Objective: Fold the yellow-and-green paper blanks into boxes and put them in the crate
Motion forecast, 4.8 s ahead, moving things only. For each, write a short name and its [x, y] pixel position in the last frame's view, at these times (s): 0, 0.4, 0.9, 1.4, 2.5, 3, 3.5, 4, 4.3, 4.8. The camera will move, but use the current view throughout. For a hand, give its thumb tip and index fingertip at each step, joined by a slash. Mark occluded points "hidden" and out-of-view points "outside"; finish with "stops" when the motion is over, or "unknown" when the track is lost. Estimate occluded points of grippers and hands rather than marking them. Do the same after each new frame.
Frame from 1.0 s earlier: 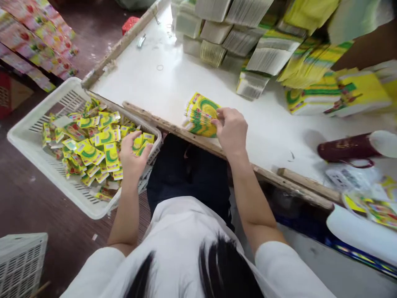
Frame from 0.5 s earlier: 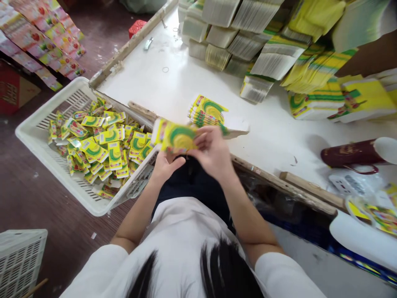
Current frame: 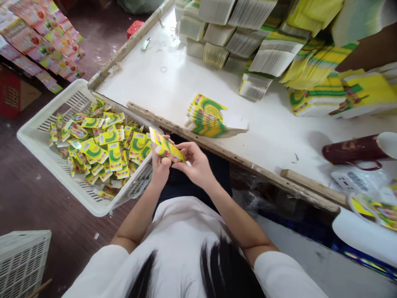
yellow-and-green paper box blank: [167, 147] [178, 148] [189, 164] [187, 163] hidden hidden hidden hidden hidden hidden
yellow-and-green paper box blank: [211, 109] [211, 109] [211, 109] [211, 109] [212, 108] [194, 120] [157, 150] [161, 151] [165, 149] [183, 156]
left hand: [167, 154]/[170, 147] [162, 152]/[156, 130] [191, 172]/[187, 146] [190, 167]/[180, 144] [138, 137]/[105, 120] [184, 159]/[179, 141] [152, 150]/[167, 147] [174, 155]/[165, 148] [163, 145]/[166, 150] [189, 173]/[181, 150]
right hand: [170, 167]/[175, 151] [192, 150]/[185, 149] [186, 156]/[183, 135] [188, 158]/[177, 148] [217, 120]/[219, 110] [197, 135]/[207, 122] [166, 177]/[173, 154] [170, 169]/[170, 163] [180, 157]/[179, 160] [187, 159]/[182, 152]

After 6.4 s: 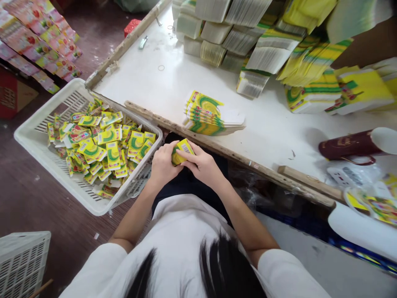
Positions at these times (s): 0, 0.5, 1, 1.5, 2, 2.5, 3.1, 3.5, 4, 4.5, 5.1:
yellow-and-green paper box blank: [182, 151] [181, 151] [183, 150] [184, 151] [184, 151] [185, 151] [185, 150] [184, 152] [184, 154] [186, 159] [178, 152]
left hand: [182, 162]/[180, 143] [180, 160]/[180, 140] [183, 160]/[182, 140] [184, 161]/[182, 142] [182, 161]/[182, 141] [183, 162]/[184, 141] [185, 160]/[185, 140] [187, 161]/[184, 140] [185, 163]/[184, 140] [184, 167]/[186, 145] [174, 157]/[171, 136]
right hand: [185, 160]/[176, 151] [186, 158]/[178, 153] [183, 158]/[179, 144] [183, 159]/[180, 150] [184, 159]/[179, 154] [184, 159]/[181, 154] [183, 159]/[180, 148] [187, 161]/[181, 143] [190, 159]/[183, 156] [192, 165]/[185, 161] [184, 159]/[190, 134]

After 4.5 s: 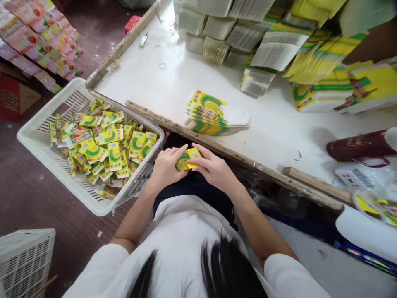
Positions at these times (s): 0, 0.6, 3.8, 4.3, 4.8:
yellow-and-green paper box blank: [187, 160] [179, 153] hidden hidden hidden
yellow-and-green paper box blank: [212, 104] [212, 104] [217, 100] [219, 102] [223, 108]
left hand: [185, 168]/[187, 146] [175, 158]/[172, 137] [209, 174]/[207, 168] unknown
right hand: [193, 166]/[186, 162] [185, 160]/[190, 135] [224, 109]/[223, 99] [226, 110]/[225, 101] [232, 115]/[231, 107]

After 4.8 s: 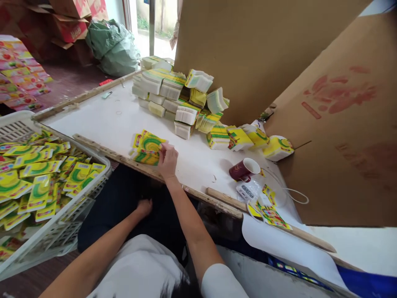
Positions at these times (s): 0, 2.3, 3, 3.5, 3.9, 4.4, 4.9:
yellow-and-green paper box blank: [151, 145] [89, 158] [85, 158] [98, 156] [96, 156] [110, 164] [106, 167]
right hand: [161, 150]/[160, 145] [110, 176]/[121, 158] [107, 180]/[111, 172] [121, 166]/[118, 166] [121, 167]/[108, 167] [116, 168]/[115, 159] [112, 180]/[113, 160]

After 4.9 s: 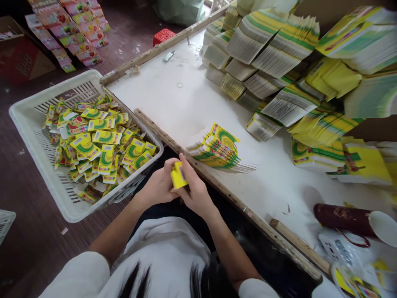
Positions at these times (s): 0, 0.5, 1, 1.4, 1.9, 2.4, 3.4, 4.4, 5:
yellow-and-green paper box blank: [178, 175] [178, 171] [123, 140] [109, 146] stops
yellow-and-green paper box blank: [226, 139] [226, 139] [227, 140] [220, 142] [204, 156] [171, 162] [193, 180] [180, 184] [185, 187]
left hand: [181, 185]/[183, 165] [179, 180]/[178, 162] [146, 153]/[124, 131] [179, 170]/[178, 158] [203, 187]/[199, 160] [164, 165]/[174, 159] [194, 190]/[191, 164] [184, 196]/[181, 171] [187, 199]/[189, 178]
right hand: [177, 184]/[178, 157] [186, 181]/[177, 172] [221, 152]/[225, 140] [226, 151]/[230, 141] [212, 166]/[222, 156] [176, 181]/[180, 169] [191, 172]/[187, 152] [181, 190]/[173, 172] [188, 195]/[179, 185]

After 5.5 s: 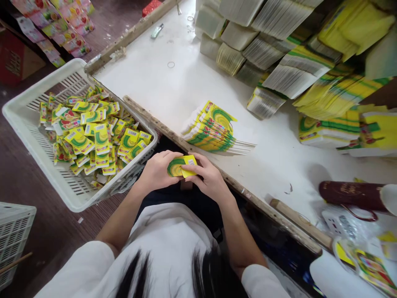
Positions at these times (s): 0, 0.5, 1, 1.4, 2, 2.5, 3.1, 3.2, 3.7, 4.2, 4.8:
yellow-and-green paper box blank: [182, 166] [185, 166] [178, 166] [180, 156] [179, 154] [182, 158] [104, 141] stops
yellow-and-green paper box blank: [222, 118] [222, 118] [222, 118] [222, 118] [222, 118] [222, 118] [217, 121] [215, 122] [188, 141] [166, 153] [184, 156]
left hand: [181, 175]/[183, 158] [181, 173]/[187, 154] [177, 173]/[181, 152] [173, 156]/[165, 145] [174, 155]/[166, 142] [172, 158]/[170, 151] [115, 146]/[97, 137] [151, 152]/[148, 143] [177, 167]/[178, 149] [162, 158]/[172, 150] [184, 177]/[177, 147]
right hand: [186, 176]/[180, 168] [181, 175]/[185, 151] [178, 173]/[182, 145] [187, 167]/[197, 141] [187, 160]/[192, 139] [186, 162]/[193, 146] [226, 136]/[230, 122] [224, 137]/[228, 121] [198, 154]/[205, 142] [171, 172]/[174, 160] [191, 168]/[184, 162]

